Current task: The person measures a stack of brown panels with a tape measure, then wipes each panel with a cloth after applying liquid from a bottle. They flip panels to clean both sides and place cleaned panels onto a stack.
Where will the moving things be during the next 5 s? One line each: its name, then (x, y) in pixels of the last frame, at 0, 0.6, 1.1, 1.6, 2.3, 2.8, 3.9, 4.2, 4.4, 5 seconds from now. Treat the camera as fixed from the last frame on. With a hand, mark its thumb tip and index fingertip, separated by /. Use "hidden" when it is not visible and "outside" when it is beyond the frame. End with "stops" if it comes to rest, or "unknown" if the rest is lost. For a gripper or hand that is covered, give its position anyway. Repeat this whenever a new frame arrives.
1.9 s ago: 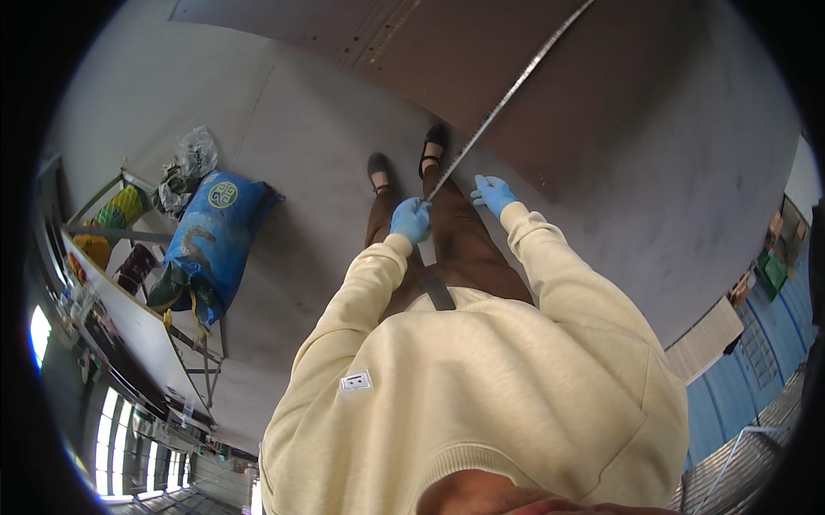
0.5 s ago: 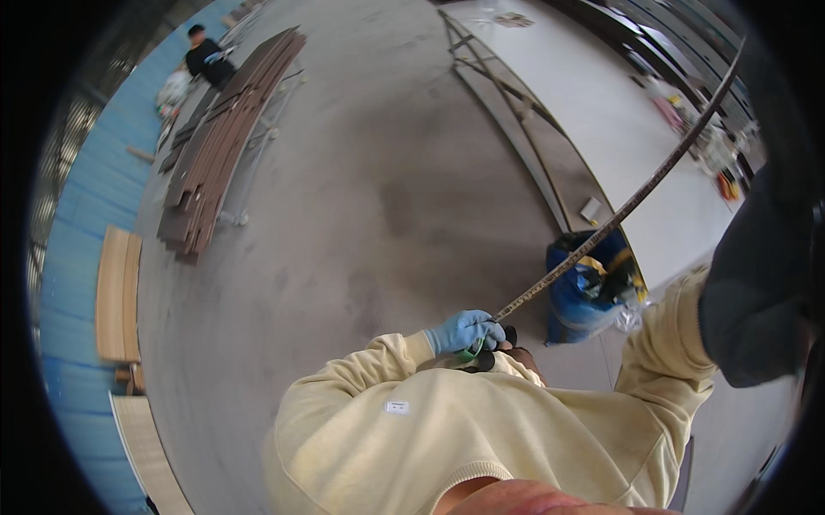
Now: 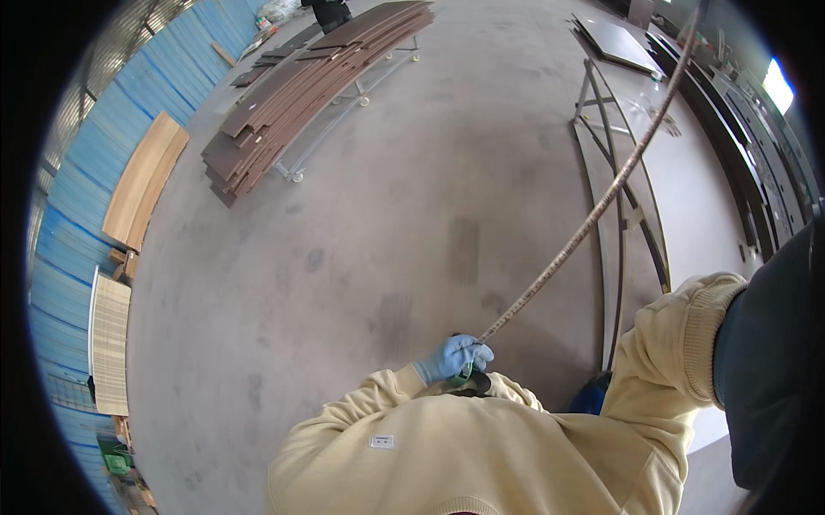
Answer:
green tape measure: (460, 373) (390, 213) (356, 149) (337, 102) (329, 73) (331, 51) (338, 42) (339, 42) (340, 42) (337, 52)
left hand: (480, 349)/(489, 359) (399, 193)/(406, 201) (362, 137)/(368, 142) (345, 93)/(349, 96) (334, 67)/(337, 69) (336, 46)/(339, 48) (345, 38)/(346, 40) (347, 37)/(348, 40) (347, 37)/(349, 40) (343, 47)/(345, 49)

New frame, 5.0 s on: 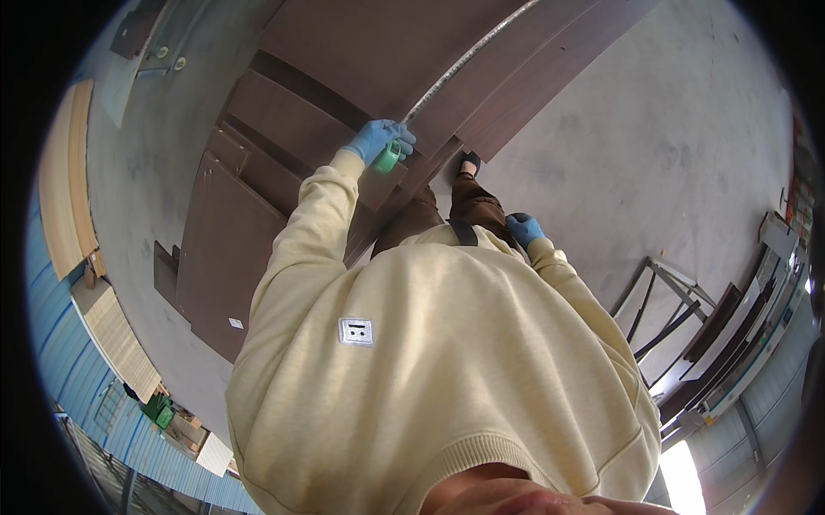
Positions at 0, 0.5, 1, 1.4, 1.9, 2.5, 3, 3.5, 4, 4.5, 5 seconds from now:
green tape measure: (388, 157) (387, 157) (389, 156) (403, 156) (408, 244) (424, 315) (427, 376) (450, 434) (482, 371) (459, 366) (382, 391)
left hand: (403, 124)/(410, 137) (403, 125)/(409, 137) (404, 126)/(412, 137) (416, 122)/(427, 130) (422, 218)/(430, 219) (420, 298)/(427, 293) (401, 375)/(406, 365) (437, 439)/(425, 429) (467, 371)/(465, 360) (444, 362)/(442, 350) (363, 391)/(357, 378)
right hand: (506, 216)/(507, 217) (502, 214)/(503, 215) (496, 214)/(498, 214) (490, 213)/(493, 212) (593, 97)/(543, 77) (393, 137)/(380, 155) (383, 372)/(383, 362) (420, 419)/(420, 412) (408, 350)/(411, 336) (387, 324)/(393, 310) (389, 283)/(390, 271)

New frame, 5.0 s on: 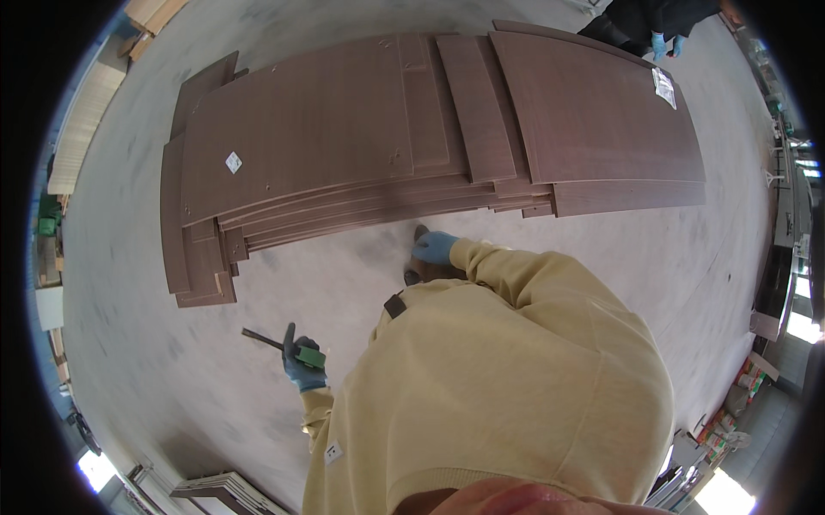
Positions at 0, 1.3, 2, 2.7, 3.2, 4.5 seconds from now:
green tape measure: (309, 357) (256, 243) (261, 243) (248, 241) (252, 240) (247, 244)
left hand: (291, 340)/(291, 323) (246, 213)/(266, 216) (250, 222)/(262, 224) (240, 219)/(248, 222) (248, 207)/(269, 217) (248, 206)/(269, 216)
right hand: (414, 253)/(415, 249) (427, 178)/(425, 191) (410, 186)/(402, 191) (415, 201)/(408, 202) (430, 198)/(422, 197) (437, 181)/(429, 186)

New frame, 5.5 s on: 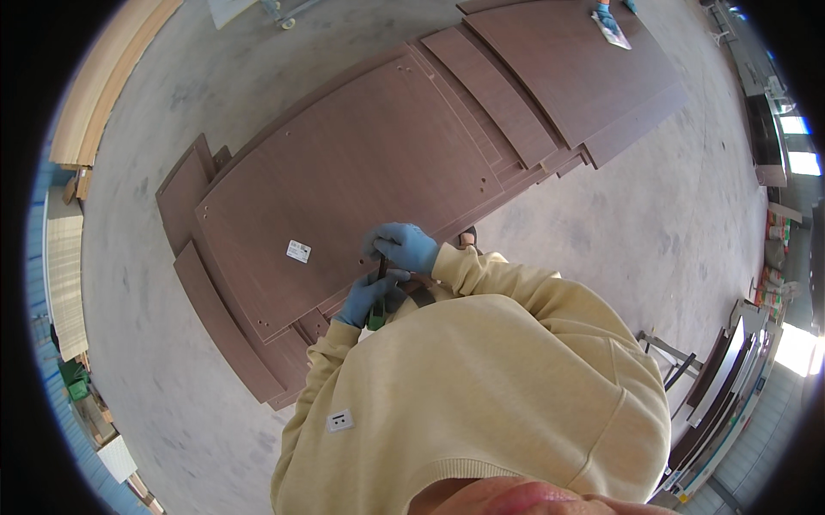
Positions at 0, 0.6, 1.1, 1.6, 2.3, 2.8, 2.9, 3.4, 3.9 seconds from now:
green tape measure: (376, 313) (396, 308) (493, 299) (552, 328) (653, 401) (674, 406) (675, 412) (665, 434) (676, 430)
left hand: (394, 280)/(401, 277) (395, 269)/(403, 271) (464, 255)/(471, 267) (524, 288)/(514, 294) (633, 342)/(625, 352) (664, 379)/(660, 380) (671, 389)/(667, 390) (691, 392)/(686, 392) (720, 364)/(717, 363)
right hand: (378, 246)/(369, 249) (381, 243)/(376, 236) (476, 211)/(465, 205) (539, 268)/(541, 251) (631, 379)/(632, 368) (656, 394)/(651, 390) (658, 400)/(654, 398) (660, 431)/(654, 431) (675, 430)/(669, 432)

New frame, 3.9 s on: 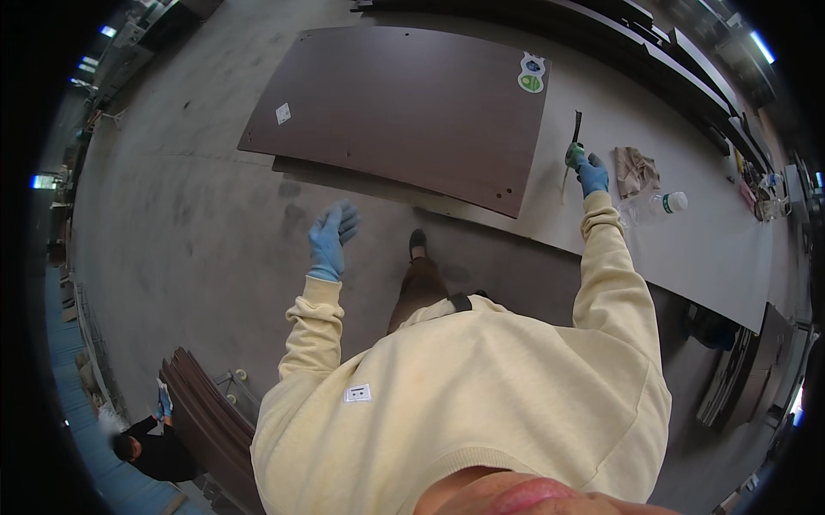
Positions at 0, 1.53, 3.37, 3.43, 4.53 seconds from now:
green tape measure: (575, 156) hidden (475, 68) stops
brown panel with green and blue sticker: (406, 113) (477, 100) (691, 304) (691, 300) (694, 242)
left hand: (336, 207)/(344, 202) (249, 63)/(260, 75) (671, 200)/(652, 197) (667, 199)/(649, 200) (668, 206)/(655, 213)
right hand: (575, 153)/(583, 155) (605, 225)/(585, 241) (709, 390)/(693, 397) (714, 381)/(700, 389) (740, 288)/(735, 297)

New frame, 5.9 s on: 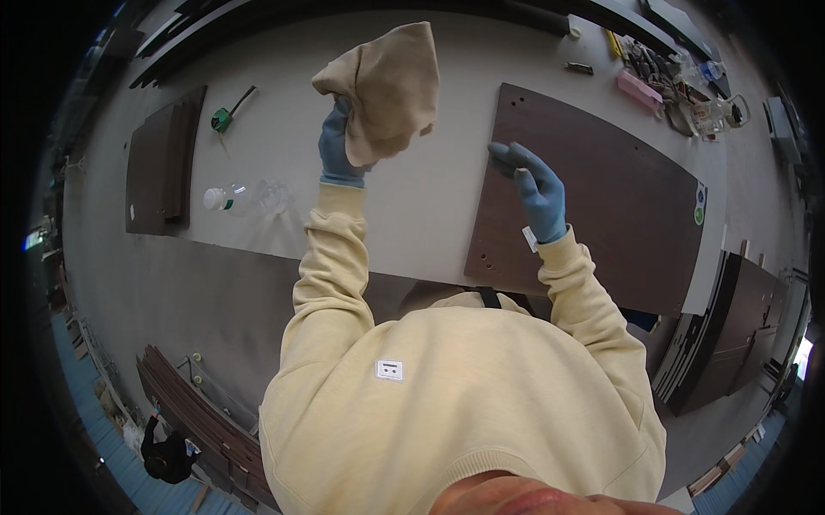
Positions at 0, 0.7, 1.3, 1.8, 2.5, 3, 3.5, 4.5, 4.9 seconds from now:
beige cloth: (384, 93) (562, 111) (356, 354) (475, 14) (295, 317) (400, 150) (577, 173) (628, 209) (625, 208)
clear plastic bottle: (249, 198) (249, 198) (249, 198) (249, 198) (175, 286) (292, 194) (518, 241) (604, 265) (597, 264)
left hand: (338, 105)/(356, 89) (389, 212)/(403, 208) (238, 284)/(240, 271) (260, 220)/(218, 233) (187, 286)/(177, 287) (291, 211)/(292, 184) (526, 242)/(525, 237) (615, 245)/(613, 260) (606, 248)/(606, 256)
right hand: (520, 169)/(510, 145) (559, 106)/(552, 113) (341, 336)/(341, 337) (464, 28)/(477, 26) (301, 303)/(294, 303) (411, 176)/(412, 179) (606, 184)/(575, 177) (650, 215)/(627, 205) (648, 211)/(626, 201)

